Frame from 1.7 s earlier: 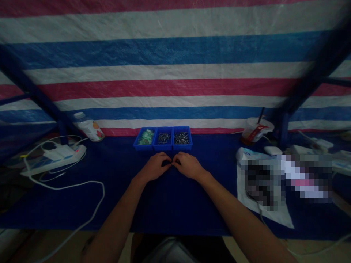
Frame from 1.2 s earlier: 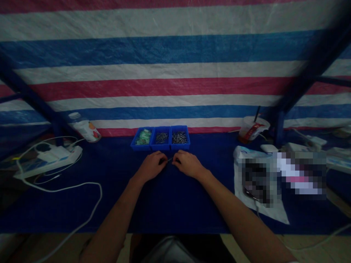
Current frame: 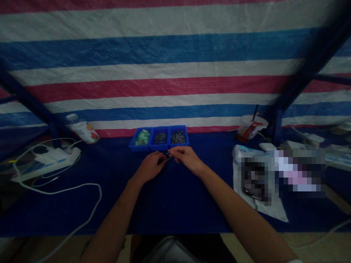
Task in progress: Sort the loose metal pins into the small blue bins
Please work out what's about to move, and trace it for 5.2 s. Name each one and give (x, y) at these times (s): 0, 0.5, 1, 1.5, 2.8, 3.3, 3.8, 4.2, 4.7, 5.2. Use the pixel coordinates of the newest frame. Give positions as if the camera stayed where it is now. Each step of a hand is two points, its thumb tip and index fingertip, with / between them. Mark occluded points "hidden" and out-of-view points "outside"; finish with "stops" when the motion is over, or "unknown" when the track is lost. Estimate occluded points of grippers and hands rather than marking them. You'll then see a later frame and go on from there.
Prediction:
left hand: (165, 160)/(166, 161) (165, 160)/(167, 162) (165, 160)/(166, 162) (164, 157)/(166, 158) (167, 154)/(168, 155) (166, 160)/(167, 159) (165, 159)/(167, 161) (167, 157)/(168, 159) (167, 153)/(165, 158) (143, 142)/(148, 150)
right hand: (170, 152)/(168, 153) (167, 142)/(170, 151) (163, 144)/(164, 149) (170, 159)/(168, 158) (165, 149)/(170, 159) (167, 147)/(171, 155) (170, 159)/(169, 158) (171, 157)/(168, 158) (168, 156)/(162, 151) (164, 149)/(170, 158)

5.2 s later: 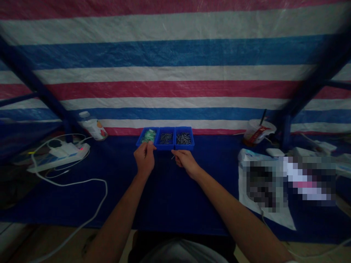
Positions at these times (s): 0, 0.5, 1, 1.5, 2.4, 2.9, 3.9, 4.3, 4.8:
small blue bin: (184, 138) (184, 138) (184, 139) (187, 136) (161, 144) (171, 145) (189, 146) (189, 144) (188, 143)
pile of shiny metal pins: (184, 139) (184, 139) (184, 139) (187, 137) (162, 144) (170, 146) (187, 150) (183, 157) (181, 158)
left hand: (151, 142)/(155, 149) (162, 146)/(163, 148) (161, 148)/(155, 140) (160, 144)/(155, 137) (157, 143)/(157, 139) (166, 144)/(167, 142) (190, 170)/(177, 144) (189, 170)/(174, 142) (188, 170)/(174, 142)
right hand: (170, 149)/(176, 159) (172, 154)/(171, 155) (190, 140)/(193, 142) (194, 140)/(198, 144) (183, 141)/(183, 146) unknown

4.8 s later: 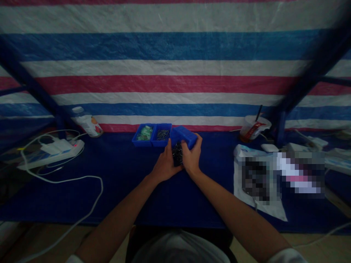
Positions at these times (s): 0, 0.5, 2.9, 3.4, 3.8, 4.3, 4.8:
right hand: (184, 140)/(192, 134) (183, 139)/(192, 136) (177, 145)/(191, 137) (177, 145)/(191, 137) (177, 145)/(191, 137) (180, 142)/(194, 135) (190, 139)/(202, 133)

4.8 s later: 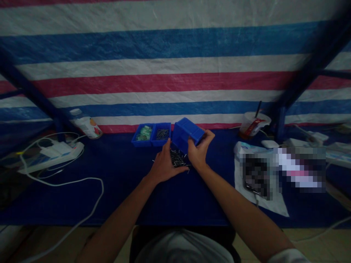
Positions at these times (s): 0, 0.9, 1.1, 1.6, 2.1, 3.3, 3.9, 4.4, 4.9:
small blue bin: (188, 135) (197, 132) (194, 133) (171, 138) (194, 129) (188, 135) (182, 133) (179, 134) (179, 132)
pile of shiny metal pins: (178, 159) (179, 161) (178, 161) (171, 164) (177, 162) stops
left hand: (186, 167)/(169, 137) (182, 160)/(181, 150) (181, 157)/(179, 149) (154, 143)/(158, 153) (176, 154)/(176, 154) (196, 167)/(189, 154) (190, 169)/(186, 157) (188, 163)/(183, 153) (185, 161)/(180, 150)
right hand: (189, 137)/(201, 132) (208, 125)/(212, 125) (202, 125)/(211, 121) (169, 148)/(183, 129) (202, 125)/(215, 124) (194, 129)/(198, 123) (186, 136)/(189, 128) (184, 135)/(185, 128) (222, 165)/(222, 159)

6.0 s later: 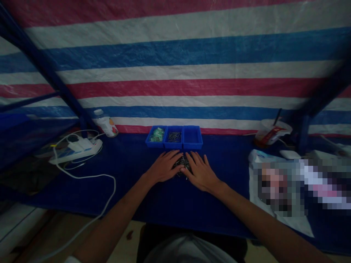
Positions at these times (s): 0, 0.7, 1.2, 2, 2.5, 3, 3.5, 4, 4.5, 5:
small blue bin: (174, 137) (174, 137) (174, 135) (186, 134) (198, 139) (195, 143) (194, 143) (190, 143) stops
pile of dark metal pins: (174, 136) (174, 136) (174, 136) (189, 134) (196, 146) (193, 150) (194, 150) (192, 153) (189, 158) (191, 164)
left hand: (182, 166)/(183, 155) (173, 159)/(177, 151) (174, 143)/(177, 142) (184, 148)/(187, 146) (185, 162)/(187, 143) (178, 180)/(173, 150) (178, 179)/(175, 151) stops
right hand: (182, 168)/(186, 153) (174, 165)/(176, 150) (192, 147)/(189, 146) (203, 139)/(210, 131) (204, 139)/(219, 131) (197, 145)/(217, 132) (191, 151)/(209, 131) (189, 155)/(200, 137) (191, 158)/(199, 140) (192, 159)/(199, 140)

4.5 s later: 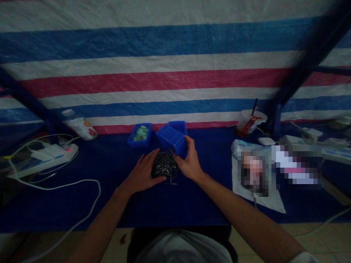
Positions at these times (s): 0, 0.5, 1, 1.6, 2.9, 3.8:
small blue bin: (171, 139) (171, 139) (170, 140) (169, 142) (168, 139) (159, 133)
left hand: (165, 177)/(159, 149) (165, 176)/(160, 150) (165, 176)/(161, 151) (164, 176)/(162, 152) (157, 157)/(159, 152) (156, 143)/(154, 141)

